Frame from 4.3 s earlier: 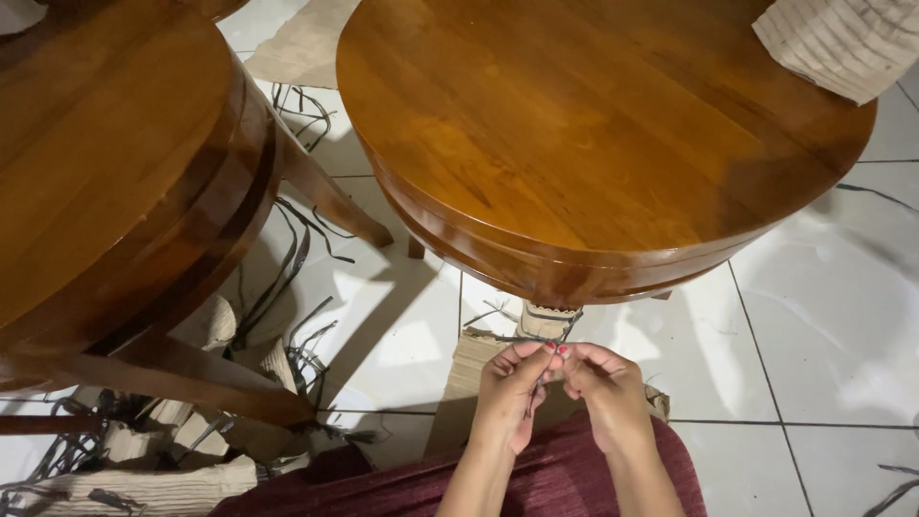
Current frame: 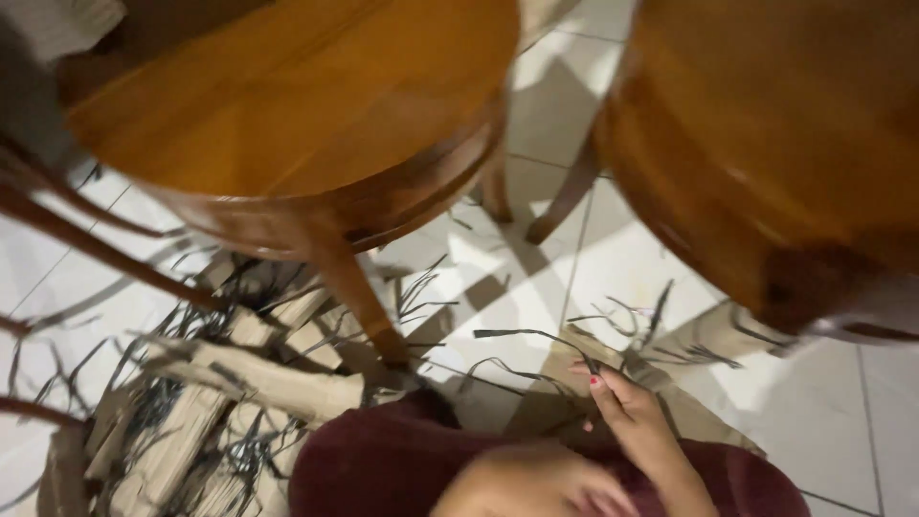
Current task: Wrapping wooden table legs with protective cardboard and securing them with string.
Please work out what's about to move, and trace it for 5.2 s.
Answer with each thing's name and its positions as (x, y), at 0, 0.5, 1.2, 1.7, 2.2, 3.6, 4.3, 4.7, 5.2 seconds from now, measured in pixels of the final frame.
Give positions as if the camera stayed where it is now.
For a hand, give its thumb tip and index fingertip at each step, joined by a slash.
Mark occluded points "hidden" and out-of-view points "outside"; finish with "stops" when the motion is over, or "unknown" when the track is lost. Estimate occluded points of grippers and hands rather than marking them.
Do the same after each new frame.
black plastic string: (557, 340) (727, 374) (709, 360) (667, 366) (707, 378) (702, 391) (699, 391) (695, 392) (687, 383)
left hand: (600, 507)/(612, 499) (616, 422)/(625, 414) (665, 350)/(667, 329) (650, 371)/(660, 360) (687, 384)/(695, 379) (690, 394)/(706, 391) (684, 407)/(696, 405) (685, 402)/(690, 402) (646, 374)/(655, 386)
right hand: (594, 380)/(574, 371) (797, 418)/(779, 417) (724, 359)/(717, 347) (718, 369)/(711, 366) (749, 403)/(725, 406) (708, 406)/(697, 397) (685, 403)/(689, 398) (700, 392)/(682, 395) (714, 379)/(702, 391)

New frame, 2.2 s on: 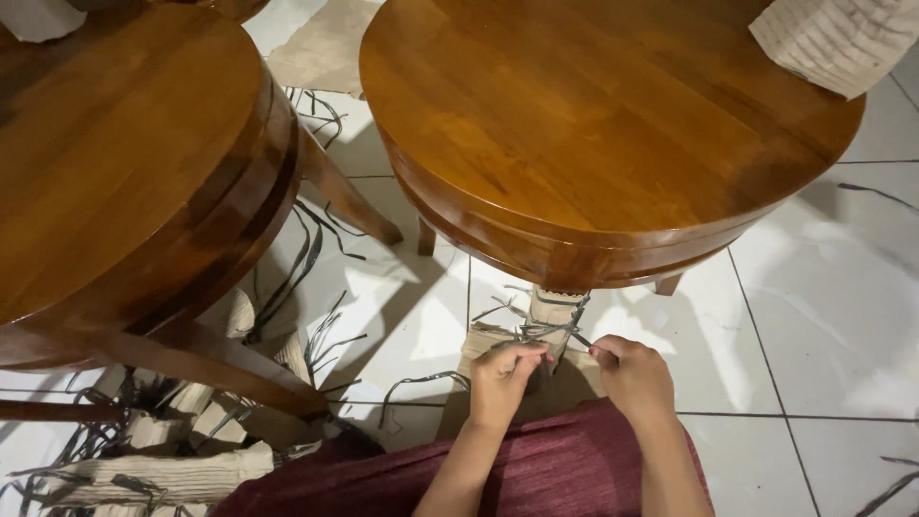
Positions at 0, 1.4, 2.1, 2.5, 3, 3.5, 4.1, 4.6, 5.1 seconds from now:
black plastic string: (563, 342) (559, 358) (557, 357) (558, 358) (556, 351) (562, 350) (557, 360) stops
left hand: (540, 355)/(544, 348) (546, 363)/(556, 357) (549, 376)/(553, 372) (546, 371)/(549, 370) (519, 353)/(526, 362) (557, 353)/(552, 355) (561, 350)/(556, 345) (561, 358)/(556, 349) (555, 358)/(550, 350)
right hand: (608, 353)/(592, 362) (570, 368)/(561, 363) (550, 372)/(552, 366) (567, 356)/(554, 363) (581, 339)/(571, 353) (581, 357)/(579, 358) (557, 383)/(551, 385) (562, 357)/(558, 351) (554, 359)/(553, 350)

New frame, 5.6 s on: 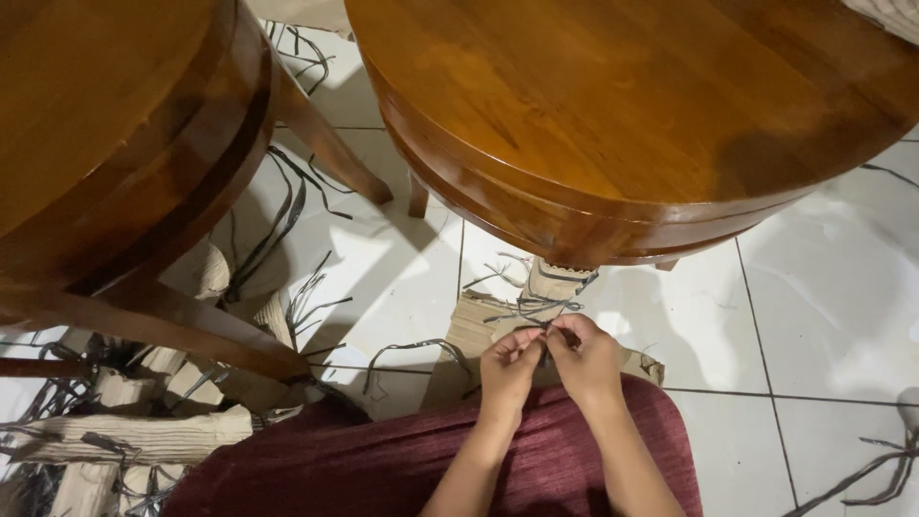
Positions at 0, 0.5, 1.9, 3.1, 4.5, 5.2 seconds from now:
black plastic string: hidden hidden hidden (426, 352) (509, 315) (509, 333)
left hand: (544, 340)/(546, 327) (543, 347)/(545, 326) (521, 365)/(522, 339) (447, 452)/(428, 474) (507, 315)/(472, 273) (512, 341)/(517, 335)
right hand: (553, 332)/(550, 328) (553, 335)/(550, 334) (554, 333)/(551, 336) (448, 359)/(451, 374) (573, 295)/(576, 295) (560, 329)/(561, 330)

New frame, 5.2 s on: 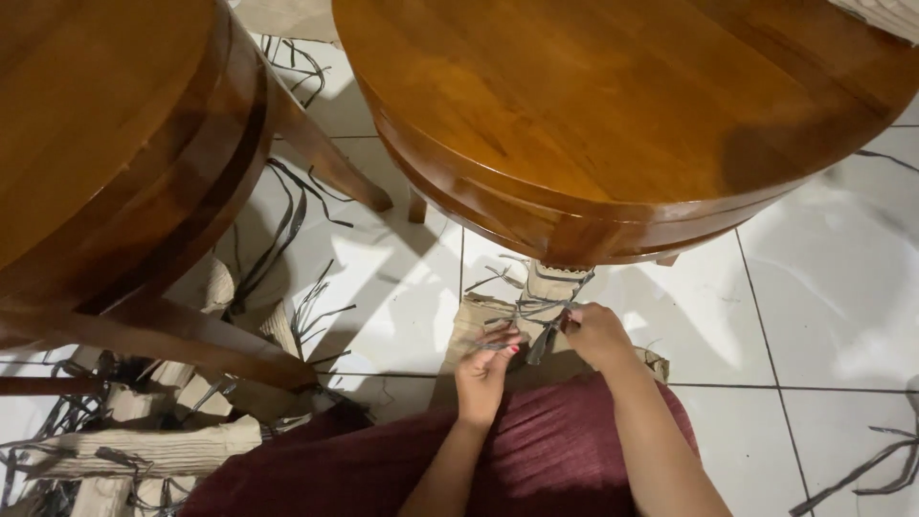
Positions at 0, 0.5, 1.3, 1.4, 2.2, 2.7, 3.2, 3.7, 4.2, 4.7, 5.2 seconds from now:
black plastic string: (514, 336) (542, 343) (537, 348) (537, 346) (537, 346) (537, 338) (526, 335) stops
left hand: (517, 344)/(523, 338) (532, 348)/(533, 349) (528, 354)/(535, 354) (527, 355)/(537, 358) (527, 360)/(530, 368) (481, 311)/(485, 315) (493, 308)/(502, 313) (516, 334)/(512, 332) (512, 345)/(514, 332) stops
right hand: (565, 331)/(567, 331) (545, 365)/(541, 372) (545, 350)/(551, 347) (544, 347)/(550, 345) (547, 349)/(544, 354) (551, 360)/(543, 365) (533, 367)/(534, 376) (528, 370)/(528, 375) (525, 359)/(538, 371) (517, 360)/(522, 363) (514, 357)/(517, 357)

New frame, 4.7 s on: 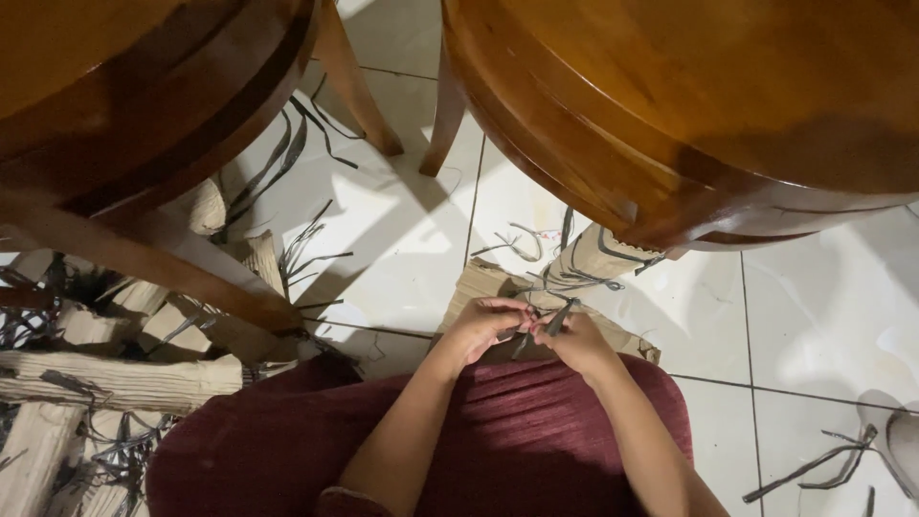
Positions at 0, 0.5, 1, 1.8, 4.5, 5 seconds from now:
black plastic string: (543, 320) (542, 315) (543, 313) (546, 312) (553, 296) (553, 296)
thin black plastic string: hidden hidden hidden hidden (400, 288) (478, 361)
left hand: (528, 318)/(528, 306) (526, 317)/(526, 303) (526, 318)/(528, 306) (519, 317)/(524, 306) (463, 461)/(465, 458) (458, 406)/(455, 390)
right hand: (532, 335)/(534, 339) (528, 333)/(528, 333) (526, 316)/(533, 311) (528, 323)/(532, 311) (442, 331)/(439, 325) (562, 326)/(594, 303)

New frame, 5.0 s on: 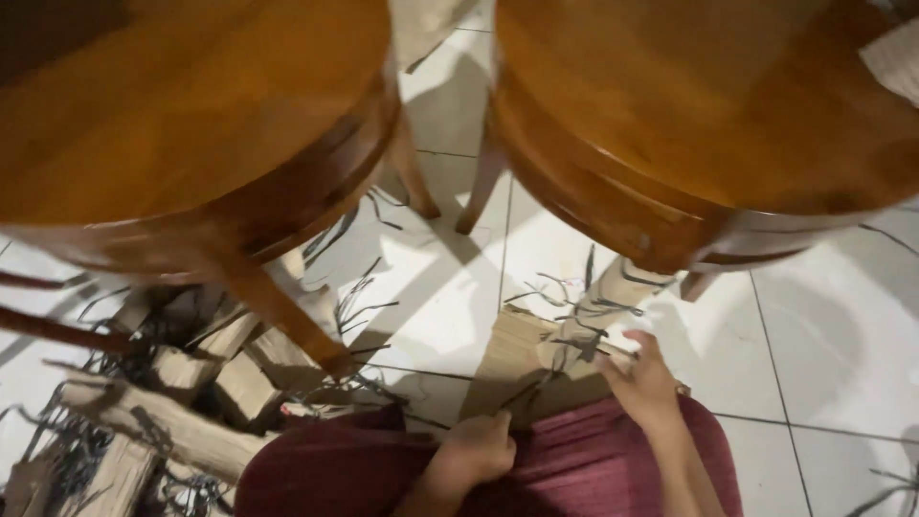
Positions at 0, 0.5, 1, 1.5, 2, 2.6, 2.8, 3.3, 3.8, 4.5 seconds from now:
thin black plastic string: (523, 395) (564, 340) (583, 330) (618, 355) (650, 297) (592, 325) (591, 344) (597, 352) stops
left hand: (508, 437)/(503, 424) (576, 359)/(563, 338) (580, 347)/(569, 352) (572, 358)/(577, 353) (547, 338)/(551, 329) (563, 321)/(566, 320) (575, 344)/(570, 343) (610, 353)/(600, 348) (598, 353)/(596, 346) (595, 364)/(590, 356)
right hand: (599, 357)/(625, 337) (580, 317)/(579, 319) (606, 298)/(613, 317) (661, 353)/(650, 361) (710, 311)/(707, 307) (607, 335)/(610, 322) (621, 347)/(621, 351) (595, 379)/(595, 389) (602, 351)/(602, 353) (604, 359)/(608, 361)

